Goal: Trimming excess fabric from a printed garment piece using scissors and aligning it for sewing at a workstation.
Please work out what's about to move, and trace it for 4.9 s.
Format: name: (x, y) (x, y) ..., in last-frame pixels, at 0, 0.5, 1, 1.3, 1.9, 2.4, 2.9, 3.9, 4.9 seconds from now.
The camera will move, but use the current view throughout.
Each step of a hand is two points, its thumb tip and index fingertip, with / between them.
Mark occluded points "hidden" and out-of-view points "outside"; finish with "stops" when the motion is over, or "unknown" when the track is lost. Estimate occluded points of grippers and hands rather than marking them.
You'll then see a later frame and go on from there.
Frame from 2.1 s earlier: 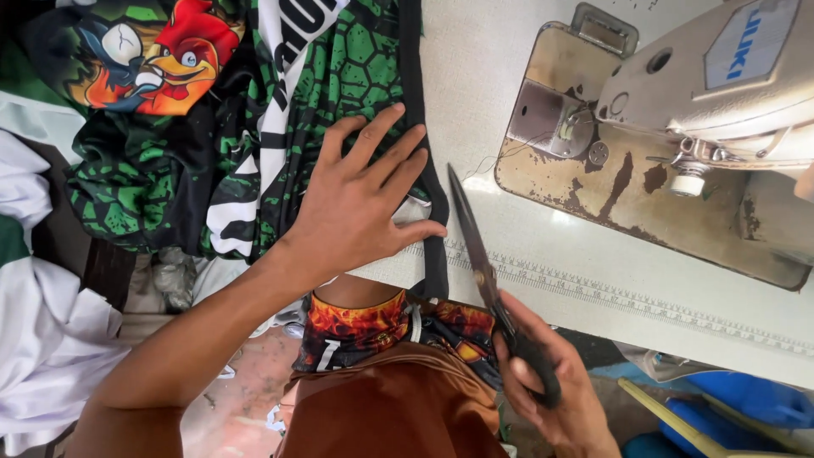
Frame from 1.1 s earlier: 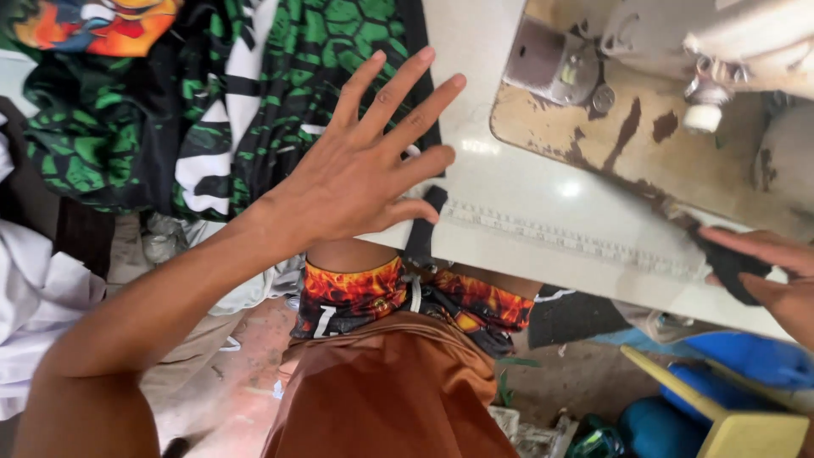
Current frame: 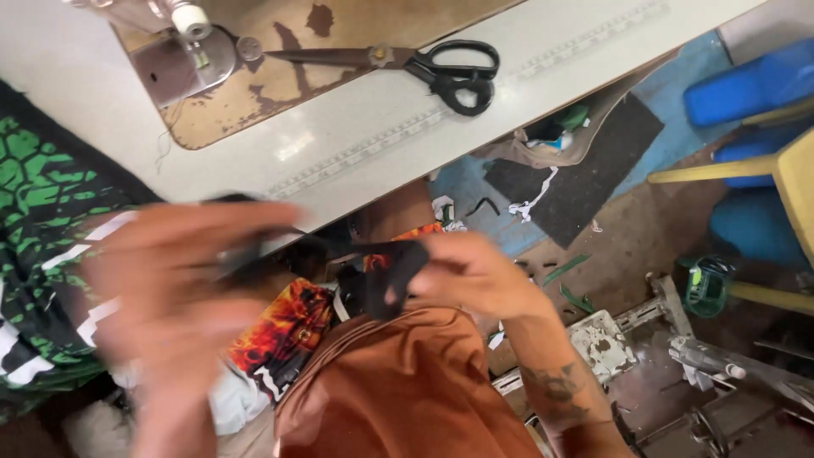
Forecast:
black-handled scissors: (397, 60) (397, 60) (397, 60) (397, 60) (397, 60) (397, 60) (397, 60) (397, 60) (352, 216)
green and black printed jersey: (57, 242) (57, 242) (57, 242) (57, 242) (57, 242) (57, 242) (57, 242) (57, 242) (85, 263)
black fabric strip: (375, 261) (418, 236) (589, 171) outside (559, 128) (567, 118) hidden hidden hidden
left hand: (243, 315)/(276, 216) (459, 259)/(461, 262) (505, 271)/(502, 225) (469, 262)/(465, 239) (453, 259)/(447, 231) (447, 264)/(441, 241) (443, 265)/(437, 240) outside (166, 220)/(123, 184)
right hand: (413, 288)/(401, 290) (467, 309)/(441, 217) (625, 167)/(615, 147) outside (525, 159)/(530, 150) (556, 153)/(539, 127) (567, 171)/(566, 164) (514, 137)/(503, 108) (416, 291)/(393, 218)

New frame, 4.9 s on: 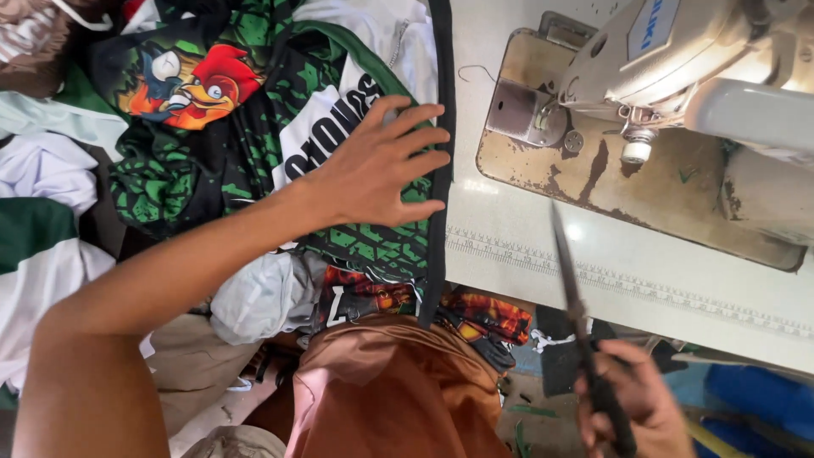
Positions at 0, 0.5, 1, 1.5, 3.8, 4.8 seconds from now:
black-handled scissors: (579, 324) (495, 349) (461, 293) (442, 253) (367, 216) (446, 220)
green and black printed jersey: (280, 140) (285, 131) (285, 132) (284, 132) (167, 198) (272, 127)
left hand: (444, 208)/(444, 162) (444, 200)/(452, 137) (439, 204)/(463, 119) (433, 206)/(446, 119) (253, 135)/(239, 90) (442, 172)/(449, 66)
right hand: (597, 424)/(601, 349) (542, 400)/(507, 354) (459, 357)/(470, 302) (402, 305)/(449, 258) (384, 302)/(386, 231) (402, 277)/(449, 232)

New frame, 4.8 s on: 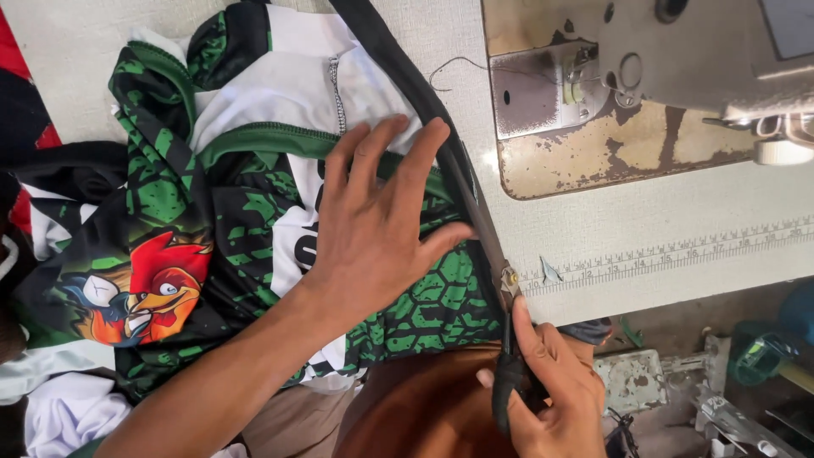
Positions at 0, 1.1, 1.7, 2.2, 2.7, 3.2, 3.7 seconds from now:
black-handled scissors: (509, 290) (502, 285) (619, 331) (666, 346) (771, 210) (809, 78) hidden
green and black printed jersey: (261, 223) (252, 230) (266, 246) (284, 268) (300, 291) (403, 245) (401, 437)
left hand: (479, 234)/(439, 132) (479, 236)/(433, 162) (484, 231)/(447, 179) (476, 212)/(441, 162) (516, 278)/(500, 195) (357, 173)/(326, 147) outside
right hand: (485, 372)/(517, 300) (478, 370)/(511, 286) (612, 436)/(629, 341) (665, 444)/(680, 356) (793, 310)/(790, 251) (811, 133)/(809, 98) (764, 305)/(764, 269)

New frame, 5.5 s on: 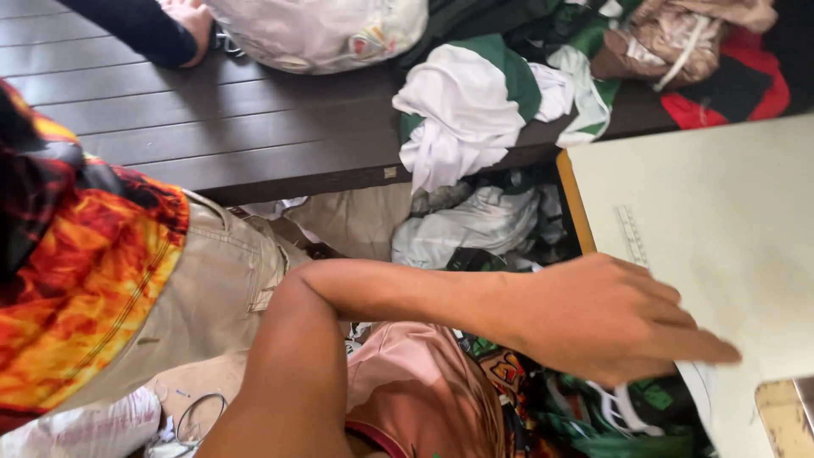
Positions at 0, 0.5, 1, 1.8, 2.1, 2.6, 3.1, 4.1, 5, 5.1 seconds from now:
green and black printed jersey: (598, 407) (564, 341) (678, 282) (619, 280) (627, 292) (637, 293) (646, 282) (632, 312) (607, 306) (607, 307)
left hand: (673, 359)/(728, 356) (644, 294)/(637, 292) outside (695, 328)/(719, 315) (680, 322)/(721, 322) (696, 368)/(731, 340) (707, 414)/(712, 352) outside/(712, 386) outside/(704, 380) outside/(704, 380)

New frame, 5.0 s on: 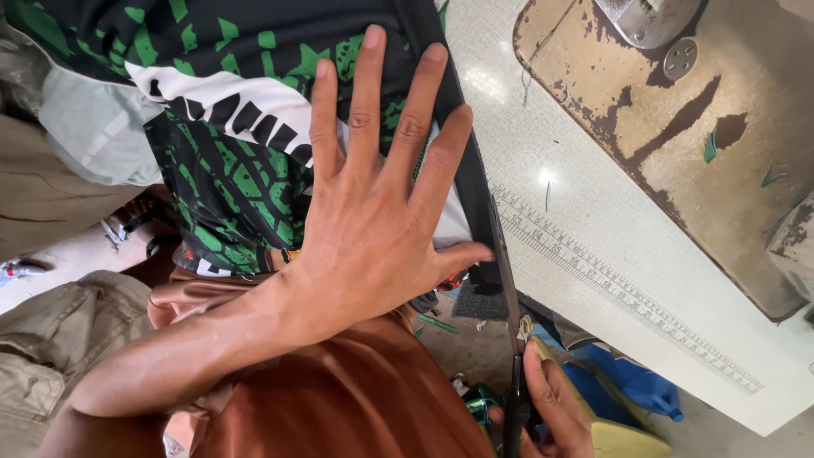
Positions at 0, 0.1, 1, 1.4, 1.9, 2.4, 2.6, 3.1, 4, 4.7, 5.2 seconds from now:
black-handled scissors: (519, 341) (519, 340) (517, 343) (476, 316) (450, 302) (447, 298) (449, 304) (448, 313) (430, 274) (594, 444) (715, 252)
green and black printed jersey: (261, 121) (263, 121) (215, 80) (202, 61) (182, 39) (173, 20) (162, 15) (170, 5) outside (194, 72) (241, 46)
left hand: (497, 263)/(462, 116) (498, 262)/(462, 117) (447, 214)/(411, 98) (443, 225)/(406, 96) (448, 220)/(392, 90) (446, 213)/(393, 82) (437, 210)/(390, 82) (418, 209)/(414, 23) (418, 194)/outside (403, 211)/(460, 87) outside
right hand: (515, 409)/(525, 346) (509, 410)/(522, 346) (573, 393)/(531, 338) (459, 405)/(490, 314) (416, 369)/(460, 305) (410, 381)/(454, 313) (413, 381)/(459, 312) (412, 388)/(461, 313) (381, 352)/(440, 279) outside/(601, 452) (666, 330)/(702, 285)

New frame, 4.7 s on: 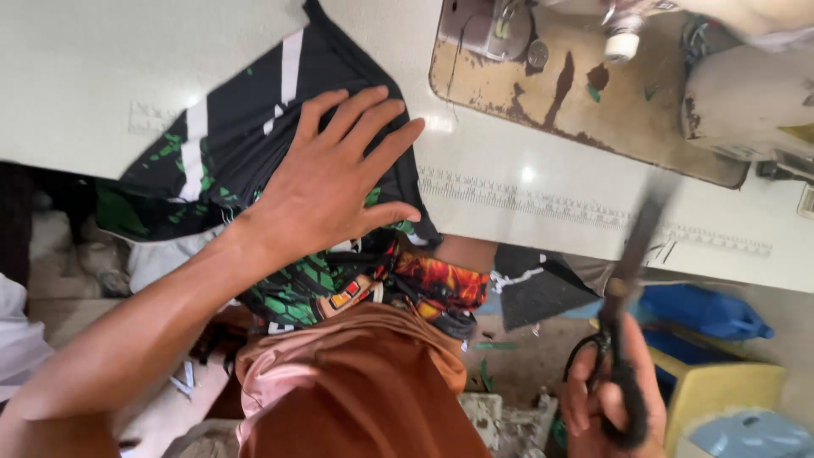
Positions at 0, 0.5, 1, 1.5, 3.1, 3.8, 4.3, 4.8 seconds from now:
black-handled scissors: (617, 303) (645, 154) (651, 140) (665, 138) stops
green and black printed jersey: (280, 178) (301, 154) (333, 132) (355, 165) (486, 113) (398, 174) (391, 182) (413, 208)
left hand: (418, 208)/(419, 124) (357, 81)/(359, 44) (440, 81)/(444, 37) (492, 8)/outside outside (487, 20)/outside (483, 115)/(540, 45) (466, 114)/(478, 82)
right hand: (610, 389)/(632, 313) (649, 223)/(651, 178) (639, 189)/(644, 155) (435, 151)/(462, 141) (632, 227)/(637, 182) (527, 224)/(553, 195) (535, 230)/(559, 204) (531, 229)/(552, 216)

